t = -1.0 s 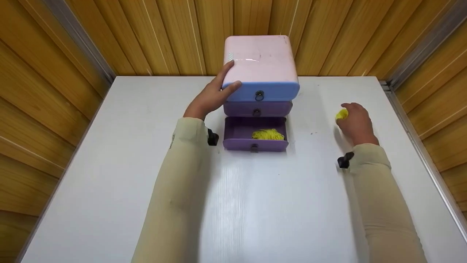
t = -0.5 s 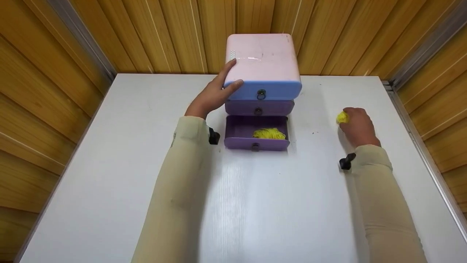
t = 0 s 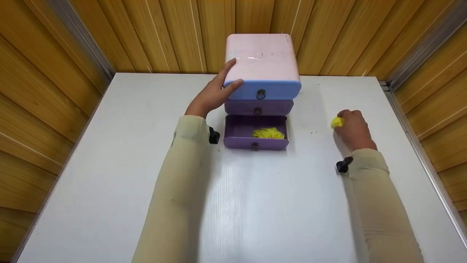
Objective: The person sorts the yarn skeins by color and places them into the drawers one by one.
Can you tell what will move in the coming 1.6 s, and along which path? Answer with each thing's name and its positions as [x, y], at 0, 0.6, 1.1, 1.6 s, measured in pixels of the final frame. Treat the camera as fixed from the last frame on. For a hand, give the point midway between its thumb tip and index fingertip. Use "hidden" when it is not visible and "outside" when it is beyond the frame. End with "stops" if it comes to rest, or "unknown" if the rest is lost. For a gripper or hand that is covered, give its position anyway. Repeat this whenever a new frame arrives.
small yellow yarn skein: [337, 123] [327, 122] [317, 119] [306, 120]
right hand: [342, 124] [332, 123] [320, 122] [308, 123]

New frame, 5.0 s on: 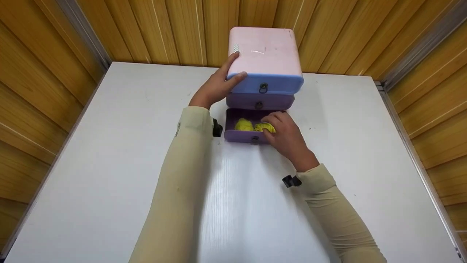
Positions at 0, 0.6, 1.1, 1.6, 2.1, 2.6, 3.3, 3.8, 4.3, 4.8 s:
purple plastic drawer with ring pull: [255, 128] [255, 128] [255, 128] [256, 127] [257, 127] [257, 123] [256, 117] stops
right hand: [267, 128] [262, 139] [260, 146] [256, 146] [258, 144] [259, 137] [257, 130] [257, 126] stops

